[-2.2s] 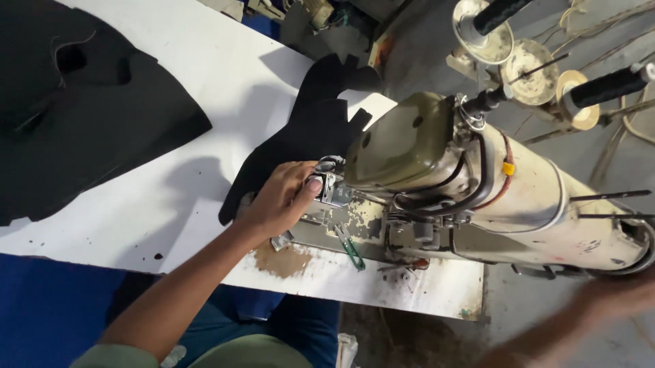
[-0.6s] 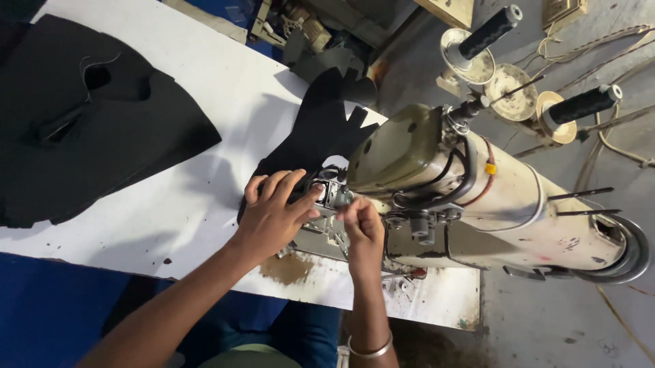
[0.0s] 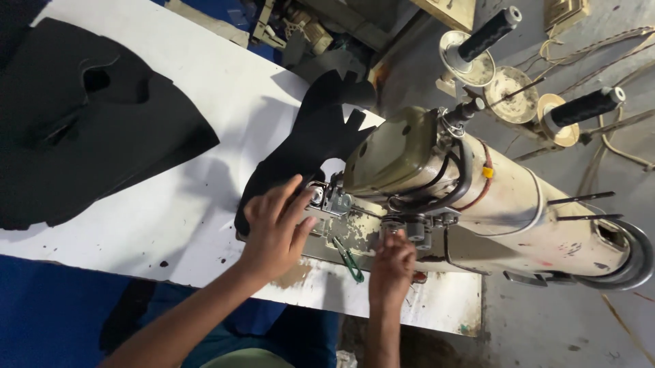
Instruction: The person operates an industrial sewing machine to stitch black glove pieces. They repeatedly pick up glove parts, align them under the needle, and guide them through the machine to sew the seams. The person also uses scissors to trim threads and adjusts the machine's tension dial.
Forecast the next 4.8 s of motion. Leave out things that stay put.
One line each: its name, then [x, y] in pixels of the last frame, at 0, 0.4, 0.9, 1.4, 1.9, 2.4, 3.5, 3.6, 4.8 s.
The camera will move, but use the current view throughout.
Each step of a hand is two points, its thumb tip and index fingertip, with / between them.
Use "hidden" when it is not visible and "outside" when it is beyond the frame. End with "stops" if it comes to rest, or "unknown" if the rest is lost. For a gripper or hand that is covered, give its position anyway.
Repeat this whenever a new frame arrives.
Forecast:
green thread snips: [349, 262] [349, 262] [357, 248] [332, 248] [357, 253] [360, 261] [349, 247] [349, 246] [353, 244]
small metal bobbin cover: [289, 246] [289, 246] [289, 246] [289, 246] [298, 245] [293, 194] [310, 184] [313, 186] [327, 190]
left hand: [313, 221]/[312, 193] [310, 210]/[317, 188] [314, 276]/[323, 268] [283, 292]/[292, 283] [278, 263]/[296, 245] [297, 205]/[285, 188] [305, 188]/[313, 153] [308, 187]/[317, 158] [322, 196]/[331, 186]
right hand: [397, 247]/[402, 248] [372, 278]/[375, 279] [346, 254]/[353, 249] [331, 248]/[322, 238] [347, 249]/[349, 244] [344, 258]/[350, 252] [336, 246]/[345, 242] [337, 245]/[346, 241] [345, 242]/[356, 235]

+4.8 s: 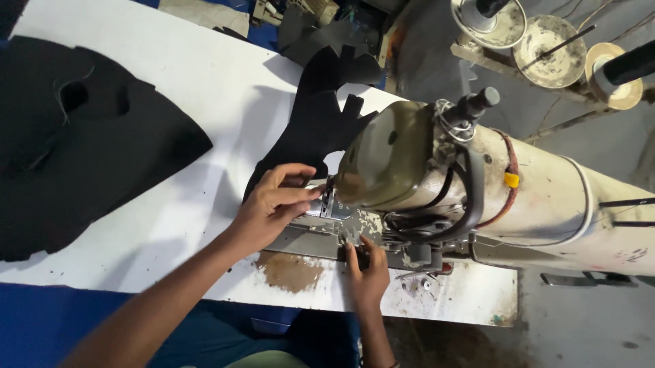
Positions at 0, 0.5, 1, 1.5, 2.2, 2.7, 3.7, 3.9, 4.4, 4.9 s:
curved black fabric piece: [292, 153] [302, 156] [270, 208] [288, 214] [291, 216] [292, 222] [289, 209] [292, 205] [292, 191] [309, 187]
left hand: [309, 208]/[319, 195] [307, 156]/[267, 108] [275, 218]/[262, 157] [301, 213]/[299, 178] [307, 230]/[308, 193] [308, 232]/[307, 195] [306, 216]/[306, 180] [311, 211]/[310, 174] [309, 179]/[312, 146] [140, 178]/[118, 164]
right hand: [349, 247]/[361, 239] [352, 246]/[366, 237] [354, 244]/[364, 238] [322, 240]/[313, 234] [402, 199]/[396, 190] [392, 216]/[388, 208] [324, 238]/[315, 228] [325, 237]/[316, 231] [518, 258]/[544, 268] [365, 269]/[366, 248]

